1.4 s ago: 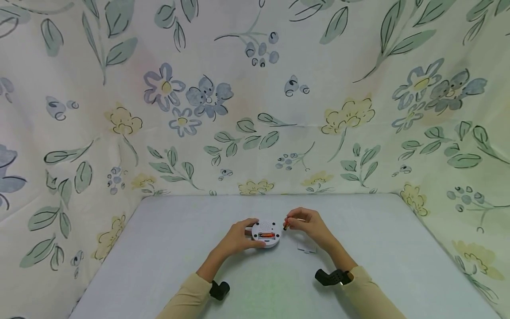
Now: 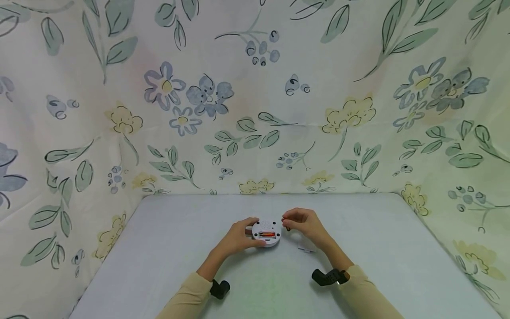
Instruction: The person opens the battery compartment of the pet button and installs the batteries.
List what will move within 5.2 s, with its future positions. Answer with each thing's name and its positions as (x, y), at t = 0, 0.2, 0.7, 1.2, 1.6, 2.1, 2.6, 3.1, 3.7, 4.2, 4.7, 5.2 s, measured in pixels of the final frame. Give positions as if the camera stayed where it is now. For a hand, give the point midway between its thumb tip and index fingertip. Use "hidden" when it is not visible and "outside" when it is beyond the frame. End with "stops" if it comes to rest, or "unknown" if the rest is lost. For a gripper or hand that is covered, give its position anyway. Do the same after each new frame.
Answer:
orange and black battery: (286, 225) (283, 225) (279, 225) (273, 226) (270, 227) (265, 230) hidden hidden (265, 233) stops
right hand: (283, 221) (281, 221) (277, 221) (270, 223) (266, 225) (262, 228) (259, 232) (259, 233) (271, 230) (262, 240) (260, 243) (262, 245)

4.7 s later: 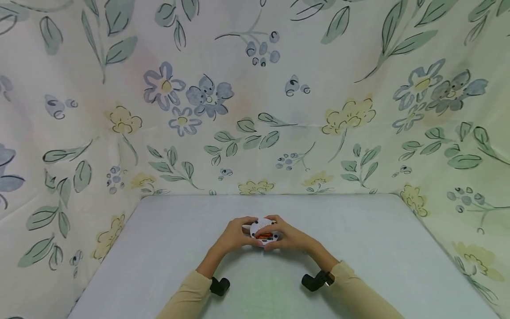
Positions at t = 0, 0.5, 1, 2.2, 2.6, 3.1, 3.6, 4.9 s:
right hand: (259, 244) (261, 246) (265, 243) (280, 231) (291, 229) (300, 230) (306, 236) (308, 251)

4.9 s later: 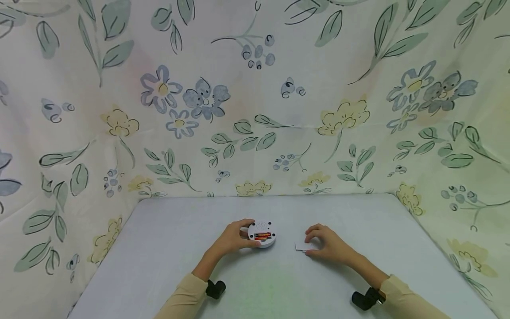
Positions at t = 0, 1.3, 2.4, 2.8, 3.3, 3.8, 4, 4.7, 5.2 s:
white battery cover: (304, 245) (294, 232) (274, 229) (269, 232) (267, 232) (265, 234) stops
right hand: (306, 251) (296, 236) (275, 233) (270, 236) (269, 238) stops

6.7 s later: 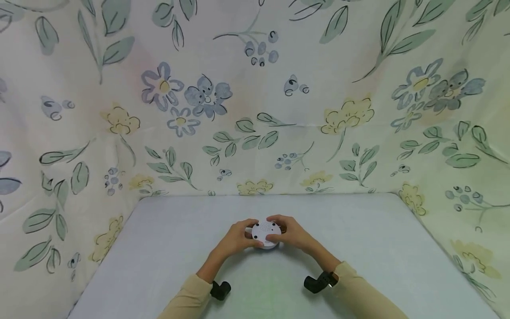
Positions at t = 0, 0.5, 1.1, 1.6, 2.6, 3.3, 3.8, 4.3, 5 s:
blue and white pet button: (266, 235) (265, 232) (267, 229) (271, 228) (269, 224) stops
white battery cover: (267, 237) (265, 236) (267, 233) (271, 232) (272, 227) (273, 223) hidden hidden hidden
left hand: (260, 235) (259, 233) (261, 229) (263, 228) (267, 228) stops
right hand: (265, 230) (266, 234) (266, 230) (269, 229) (269, 224) (269, 221) (272, 219) (273, 221) (276, 222)

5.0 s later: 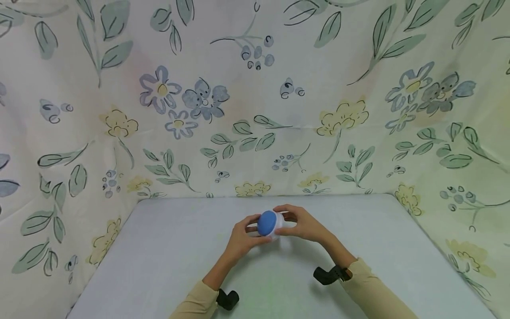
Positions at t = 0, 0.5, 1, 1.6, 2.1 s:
blue and white pet button: (270, 224) (271, 224) (274, 227) (278, 233) (278, 241)
left hand: (266, 227) (266, 225) (269, 228) (271, 235) (271, 243)
right hand: (274, 223) (277, 225) (279, 229) (282, 236) (282, 243)

